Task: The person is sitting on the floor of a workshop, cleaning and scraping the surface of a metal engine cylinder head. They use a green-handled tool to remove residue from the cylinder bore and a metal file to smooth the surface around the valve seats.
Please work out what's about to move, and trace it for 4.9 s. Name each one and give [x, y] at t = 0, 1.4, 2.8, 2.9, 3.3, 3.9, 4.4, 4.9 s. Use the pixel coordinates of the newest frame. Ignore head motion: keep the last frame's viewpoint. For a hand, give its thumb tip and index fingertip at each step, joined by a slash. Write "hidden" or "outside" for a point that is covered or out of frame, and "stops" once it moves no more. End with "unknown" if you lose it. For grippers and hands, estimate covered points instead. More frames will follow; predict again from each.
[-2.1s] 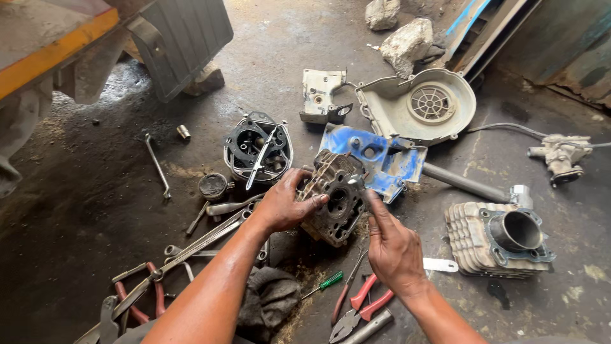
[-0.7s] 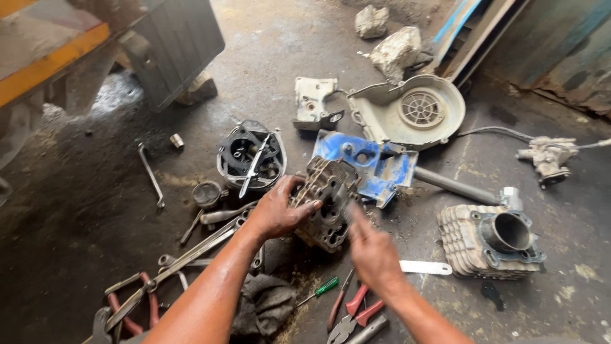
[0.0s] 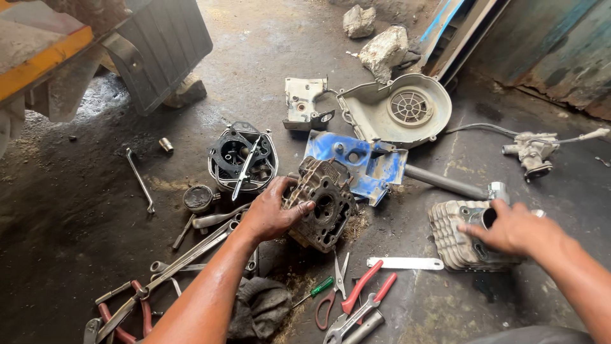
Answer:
flat metal file blade: [406, 263] [406, 263] [370, 212] [347, 223] [363, 205] hidden hidden hidden
right hand: [459, 220]/[497, 197] [515, 225]/[530, 213] [348, 219]/[345, 213] [347, 225]/[340, 220] [351, 220]/[341, 211] [343, 225]/[342, 224] [335, 218]/[337, 223] [333, 219]/[337, 217]

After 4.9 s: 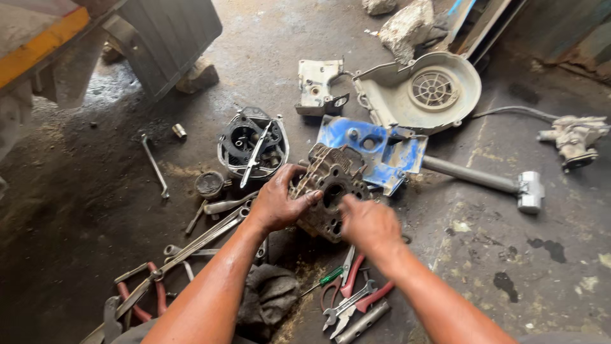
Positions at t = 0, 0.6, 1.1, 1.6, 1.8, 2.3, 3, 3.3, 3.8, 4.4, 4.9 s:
dark finned engine cylinder head: [330, 191] [328, 188] [329, 190] [327, 192] [327, 192] [325, 190] [308, 201] stops
flat metal file blade: hidden hidden hidden hidden [342, 221] [362, 190] [346, 221] [343, 207] [327, 215] [358, 239] [399, 273]
left hand: [318, 195]/[304, 170] [319, 194]/[304, 169] [319, 193]/[304, 169] [317, 195]/[303, 171] [319, 197]/[295, 172] [320, 210]/[289, 188] [320, 178]/[288, 159] [315, 174]/[288, 155] [316, 169]/[290, 154] [316, 177]/[292, 159] [311, 174]/[287, 157]
right hand: [340, 205]/[345, 203] [325, 223]/[328, 232] [346, 205]/[352, 211] [345, 200]/[353, 199] [348, 225]/[355, 219] [353, 197]/[359, 166] [358, 222]/[346, 213] [350, 208]/[344, 199] [326, 218]/[327, 216] [328, 211]/[330, 214] [373, 289]/[367, 272]

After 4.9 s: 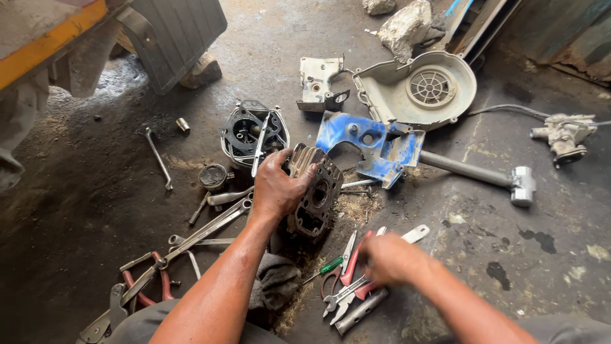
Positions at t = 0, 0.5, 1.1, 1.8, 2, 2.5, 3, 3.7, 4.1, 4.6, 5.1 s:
dark finned engine cylinder head: [313, 191] [314, 192] [313, 193] [315, 194] [315, 194] [314, 191] [316, 191] [317, 192] [316, 191] [314, 194] [332, 191]
short open-end wrench: [347, 290] [346, 293] [360, 254] [375, 210] [373, 205] [335, 216] [336, 207] [333, 211] [334, 207] [368, 272] [368, 272]
left hand: [314, 168]/[291, 152] [314, 169]/[290, 153] [315, 169]/[290, 153] [315, 170]/[292, 154] [313, 171]/[290, 155] [312, 168]/[288, 151] [314, 167]/[291, 151] [315, 168]/[292, 152] [312, 172]/[290, 154] [315, 180]/[289, 151] [321, 187]/[296, 157]
right hand: [372, 281]/[367, 265] [360, 297]/[350, 281] [368, 215]/[364, 215] [357, 223]/[356, 210] [362, 221]/[363, 207] [343, 223]/[345, 210] [347, 214]/[348, 199] [337, 219]/[334, 202] [342, 218]/[343, 204] [339, 227]/[337, 207] [362, 211]/[357, 189]

